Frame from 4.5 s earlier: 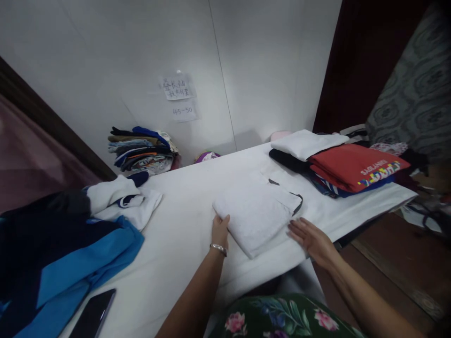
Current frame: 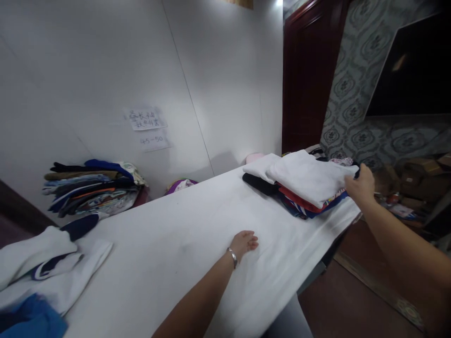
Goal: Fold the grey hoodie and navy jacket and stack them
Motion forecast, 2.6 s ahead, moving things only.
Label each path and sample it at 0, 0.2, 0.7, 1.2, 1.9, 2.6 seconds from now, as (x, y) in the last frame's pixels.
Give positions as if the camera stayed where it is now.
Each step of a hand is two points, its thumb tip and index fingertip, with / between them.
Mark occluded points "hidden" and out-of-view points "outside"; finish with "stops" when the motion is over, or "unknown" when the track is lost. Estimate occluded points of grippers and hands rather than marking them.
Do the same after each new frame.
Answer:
left hand: (254, 234)/(253, 234) (258, 237)/(256, 237) (258, 245)/(260, 242) (257, 245)/(259, 242) (258, 244)/(260, 241) (254, 258)/(254, 257)
right hand: (342, 175)/(344, 167) (307, 165)/(306, 154) (280, 176)/(278, 174) (270, 175)/(270, 178) (274, 217)/(275, 222) (291, 204)/(287, 199)

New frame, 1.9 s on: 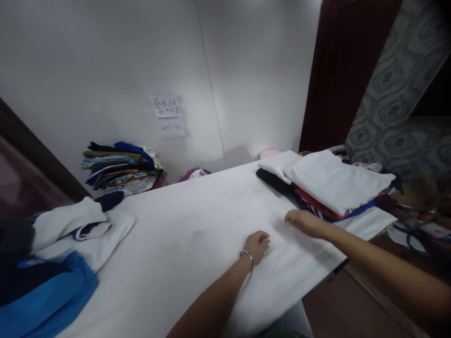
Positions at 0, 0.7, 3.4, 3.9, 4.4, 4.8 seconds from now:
navy jacket with bright blue panels: (42, 293) (42, 293) outside (36, 296) (93, 283) (146, 270)
left hand: (267, 240)/(269, 238) (262, 253)/(263, 252) (37, 199)/(57, 192) unknown
right hand: (287, 217)/(287, 221) (308, 206)/(303, 200) (225, 264)/(223, 262) unknown

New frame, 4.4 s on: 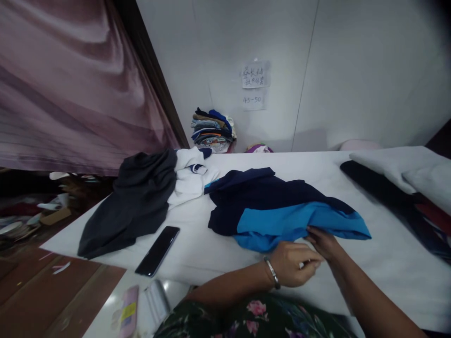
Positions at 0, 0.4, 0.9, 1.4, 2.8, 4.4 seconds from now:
navy jacket with bright blue panels: (230, 195) (269, 203) (257, 192) (262, 178) (296, 215) (291, 233)
left hand: (319, 263)/(326, 260) (285, 233)/(278, 209) (239, 195)/(242, 194) (234, 175)/(235, 176) (257, 228)/(259, 220) (238, 244)/(244, 248)

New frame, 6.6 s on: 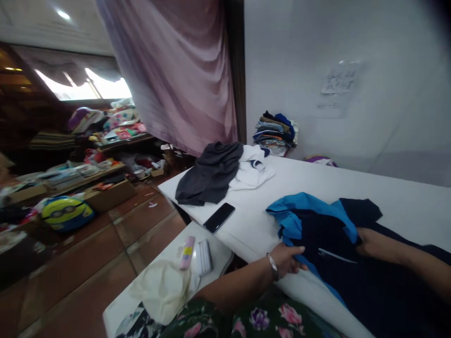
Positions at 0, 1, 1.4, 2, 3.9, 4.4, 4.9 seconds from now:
navy jacket with bright blue panels: (349, 263) (429, 104) (400, 143) (375, 176) (371, 254) (371, 263) (376, 263)
left hand: (307, 247)/(299, 245) (364, 77)/(350, 62) unknown

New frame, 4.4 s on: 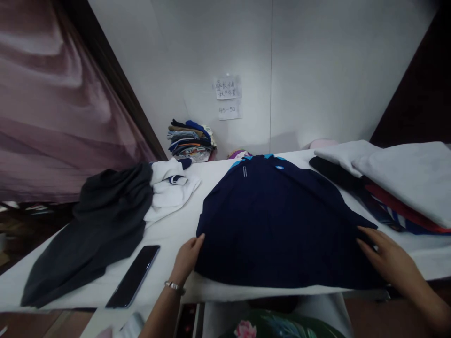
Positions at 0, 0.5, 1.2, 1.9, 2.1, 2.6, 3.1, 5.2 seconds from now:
left hand: (204, 236)/(204, 246) (197, 218)/(197, 218) (222, 206)/(217, 203) (209, 225)/(203, 224) (208, 232)/(204, 227) (246, 264)/(249, 257) (243, 285)/(243, 290) (216, 181)/(215, 184)
right hand: (355, 242)/(352, 232) (270, 249)/(265, 232) (264, 255)/(261, 236) (262, 275)/(257, 252) (284, 277)/(275, 257) (287, 275)/(277, 264) (292, 295)/(277, 286) (260, 253)/(254, 232)

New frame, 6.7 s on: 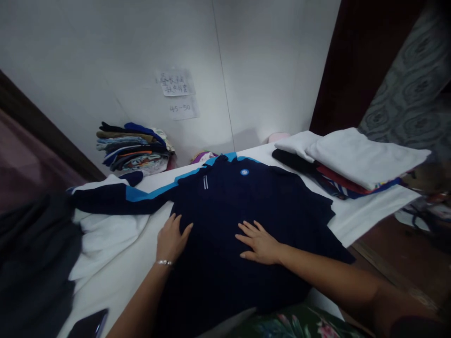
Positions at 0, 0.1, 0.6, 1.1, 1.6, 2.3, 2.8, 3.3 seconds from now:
navy jacket with bright blue panels: (243, 230) (244, 230) (257, 235) (261, 242) (261, 242) (250, 237) (247, 235) (245, 237)
left hand: (186, 224)/(178, 217) (178, 235)/(171, 232) (165, 261)/(163, 270) (163, 288)/(156, 283) (231, 277)/(229, 260) (254, 285)/(255, 265) (262, 263)/(263, 253) (235, 220)/(234, 219)
right hand: (240, 258)/(235, 237) (241, 258)/(235, 237) (243, 259)/(236, 239) (243, 259)/(236, 240) (287, 208)/(281, 201) (343, 164)/(342, 156) (334, 145)/(333, 143) (294, 214)/(283, 207)

